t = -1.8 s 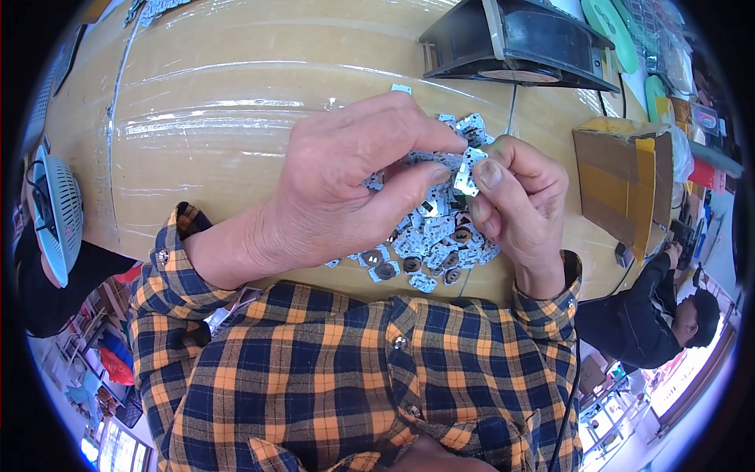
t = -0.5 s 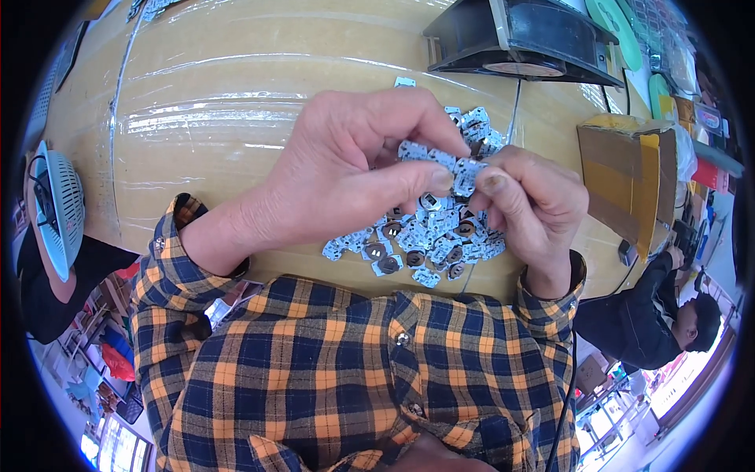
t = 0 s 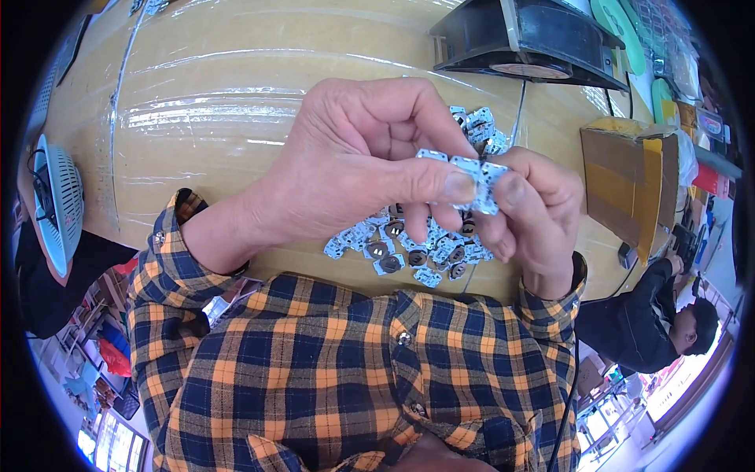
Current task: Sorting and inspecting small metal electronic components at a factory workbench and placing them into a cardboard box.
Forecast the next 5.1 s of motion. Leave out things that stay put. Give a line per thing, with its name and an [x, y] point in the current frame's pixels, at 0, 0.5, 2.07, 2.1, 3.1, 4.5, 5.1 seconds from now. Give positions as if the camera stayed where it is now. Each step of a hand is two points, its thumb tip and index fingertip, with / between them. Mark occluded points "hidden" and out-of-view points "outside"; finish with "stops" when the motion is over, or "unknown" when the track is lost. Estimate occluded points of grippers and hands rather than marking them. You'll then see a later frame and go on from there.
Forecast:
cardboard box with yellow tape: [631, 184] [631, 184] [656, 186] [653, 184] [658, 114] [667, 127] [667, 127]
strip of white circuit boards: [453, 172] [455, 153] [400, 148] [398, 147] hidden [461, 204] [451, 165]
small white circuit board: [488, 188] [490, 163] hidden hidden hidden hidden hidden
left hand: [447, 177]/[457, 152] [435, 160]/[472, 133] [406, 153]/[429, 142] [406, 152]/[429, 142] [409, 164]/[433, 148] [443, 199]/[457, 176] [445, 188]/[462, 147]
right hand: [497, 171]/[482, 191] [508, 150]/[496, 186] [609, 228]/[620, 239] [609, 224]/[619, 236] [664, 130]/[666, 140] [481, 210]/[474, 211] [508, 167]/[485, 200]

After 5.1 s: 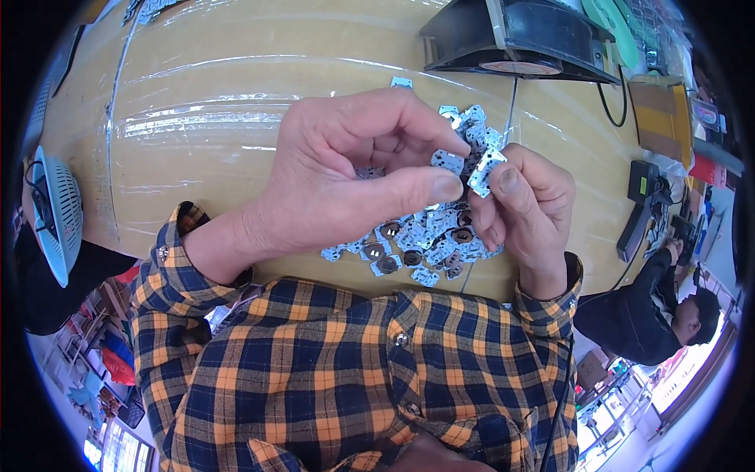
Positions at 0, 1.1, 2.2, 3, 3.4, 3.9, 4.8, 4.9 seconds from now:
strip of white circuit boards: [447, 164] [414, 186] [423, 193] [429, 186] [444, 164] [442, 161] [437, 186] [437, 180]
small white circuit board: [485, 171] [456, 183] [466, 192] [466, 185] [473, 168] [467, 176] stops
left hand: [441, 187]/[458, 146] [423, 206]/[453, 151] [450, 215]/[464, 159] [437, 210]/[467, 160] [425, 169]/[454, 135] [422, 163]/[449, 141] [445, 202]/[481, 158] [445, 197]/[480, 153]
right hand: [504, 165]/[482, 198] [482, 179]/[472, 193] [496, 183]/[491, 201] [493, 164]/[482, 186] [494, 157]/[492, 180] [485, 164]/[484, 186] stops

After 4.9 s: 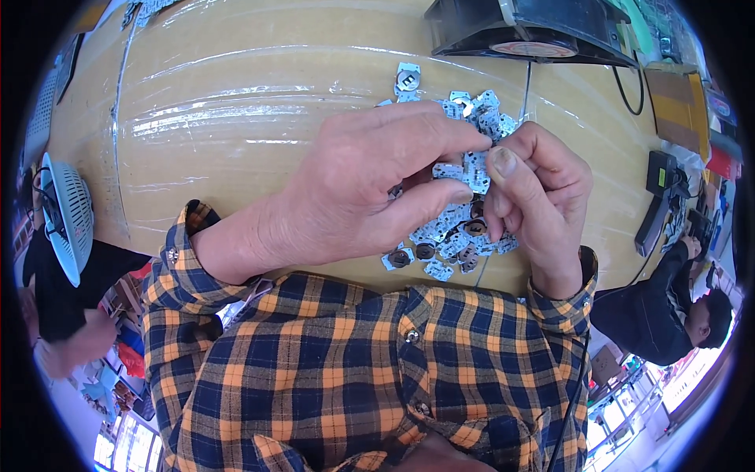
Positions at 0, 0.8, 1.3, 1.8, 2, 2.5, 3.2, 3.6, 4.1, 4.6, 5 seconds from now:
silver coin cell battery: hidden [497, 168] [472, 192] [496, 178] hidden hidden hidden hidden [549, 141] [535, 142] [512, 150]
strip of white circuit boards: [447, 172] [457, 163] [449, 184] [475, 181] [471, 182] [479, 186] [482, 166] [478, 164] hidden hidden hidden
strip of white circuit boards: hidden hidden hidden hidden hidden hidden hidden hidden hidden [292, 4] [420, 130]
left hand: [456, 190]/[492, 143] [448, 163]/[475, 140] [442, 186]/[468, 153] [452, 197]/[479, 136] [448, 197]/[479, 157] [445, 188]/[485, 155] [447, 188]/[464, 144] [446, 186]/[452, 166] [395, 59]/[383, 35] [273, 20]/outside [362, 144]/[410, 96]
right hand: [499, 154]/[497, 178] [515, 154]/[510, 175] [480, 187]/[488, 197] [503, 164]/[498, 186] [498, 164]/[490, 180] [506, 159]/[494, 187] [513, 144]/[500, 171] [507, 145]/[496, 170] [567, 130]/[558, 161] [549, 134]/[542, 166] [528, 144]/[517, 165]

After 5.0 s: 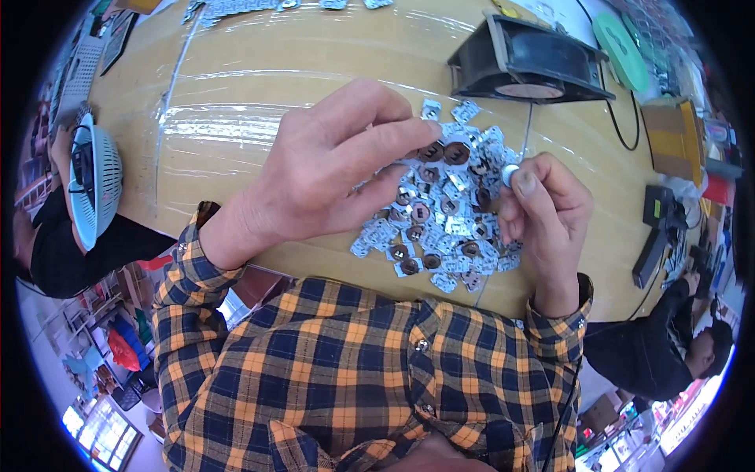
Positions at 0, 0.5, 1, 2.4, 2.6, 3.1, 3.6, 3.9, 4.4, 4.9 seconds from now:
silver coin cell battery: [510, 176] hidden hidden [539, 174] [532, 190] hidden hidden hidden hidden hidden
strip of white circuit boards: [434, 152] [480, 182] [473, 179] [465, 152] [489, 186] [504, 204] [516, 163] [520, 159] [516, 187] [439, 187]
left hand: [387, 161]/[428, 123] [425, 188]/[483, 159] [430, 185]/[480, 153] [452, 172]/[471, 149] [468, 181]/[480, 171] [460, 194]/[469, 182] [507, 156]/[505, 147] [510, 168]/[503, 154] [500, 191]/[494, 184] [443, 200]/[440, 199]
right hand: [523, 170]/[514, 189] [525, 172]/[519, 194] [519, 168]/[512, 193] [550, 178]/[534, 191] [551, 184]/[532, 197] [535, 204]/[528, 215] [463, 148]/[469, 161] [486, 144]/[487, 155] [551, 174]/[542, 181] [481, 193]/[479, 210]

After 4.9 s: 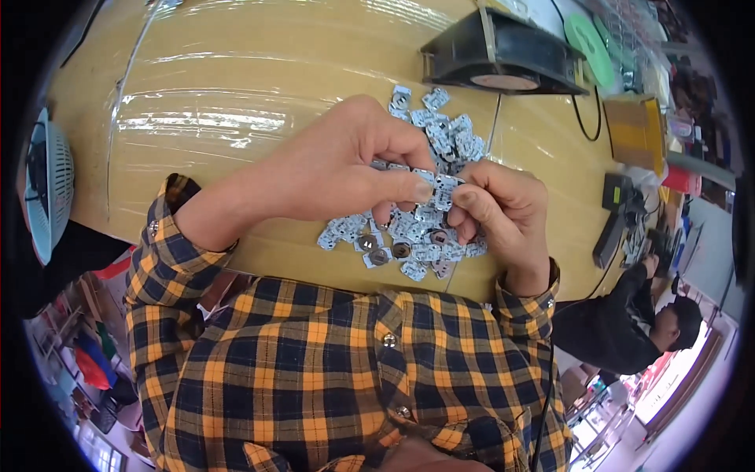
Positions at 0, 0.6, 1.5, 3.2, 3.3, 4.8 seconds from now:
strip of white circuit boards: [422, 184] [421, 174] [449, 166] [438, 205] [438, 208] [446, 165]
left hand: [430, 198]/[424, 196] [436, 191]/[444, 185] [421, 164]/[452, 147] [440, 208]/[446, 194] [441, 209]/[449, 194] [429, 169]/[452, 153]
right hand: [462, 189]/[459, 205] [488, 173]/[472, 195] [483, 174]/[479, 193] [472, 211]/[463, 221] [475, 207]/[466, 222] [474, 183]/[465, 204]

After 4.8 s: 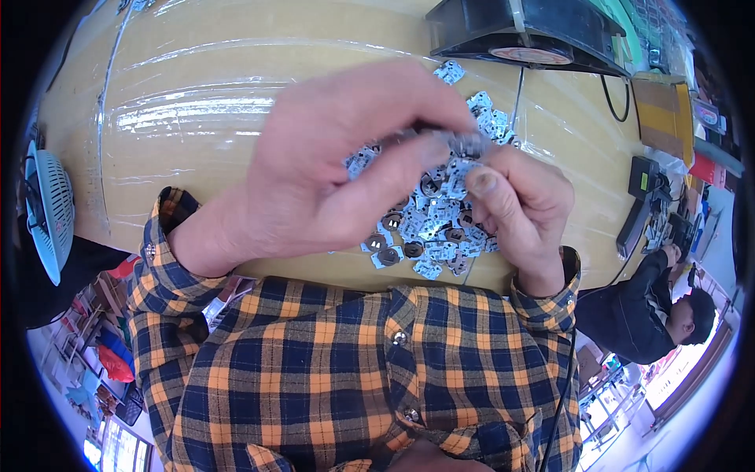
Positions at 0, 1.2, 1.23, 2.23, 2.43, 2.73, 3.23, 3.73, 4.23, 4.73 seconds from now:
strip of white circuit boards: [446, 144] [443, 176] [443, 174] [427, 166] [426, 150] [434, 153] [446, 159] [457, 164] [457, 181] [449, 165]
small white circuit board: hidden hidden hidden [482, 193] [484, 174] [478, 178] [478, 174] hidden hidden hidden
left hand: [425, 150]/[453, 128] [420, 180]/[448, 171] [420, 180]/[450, 171] [462, 174]/[451, 180] [438, 157]/[447, 143] [424, 168]/[468, 144] [424, 172]/[466, 151] [429, 164]/[465, 148] [440, 186]/[468, 170] [455, 174]/[454, 169]
right hand: [484, 164]/[474, 188] [473, 196]/[475, 194] [473, 197]/[474, 194] [497, 173]/[478, 210] [504, 162]/[484, 192] [494, 165]/[480, 194] [497, 160]/[484, 195] [479, 176]/[474, 198] [458, 194]/[468, 189] [502, 169]/[479, 201]

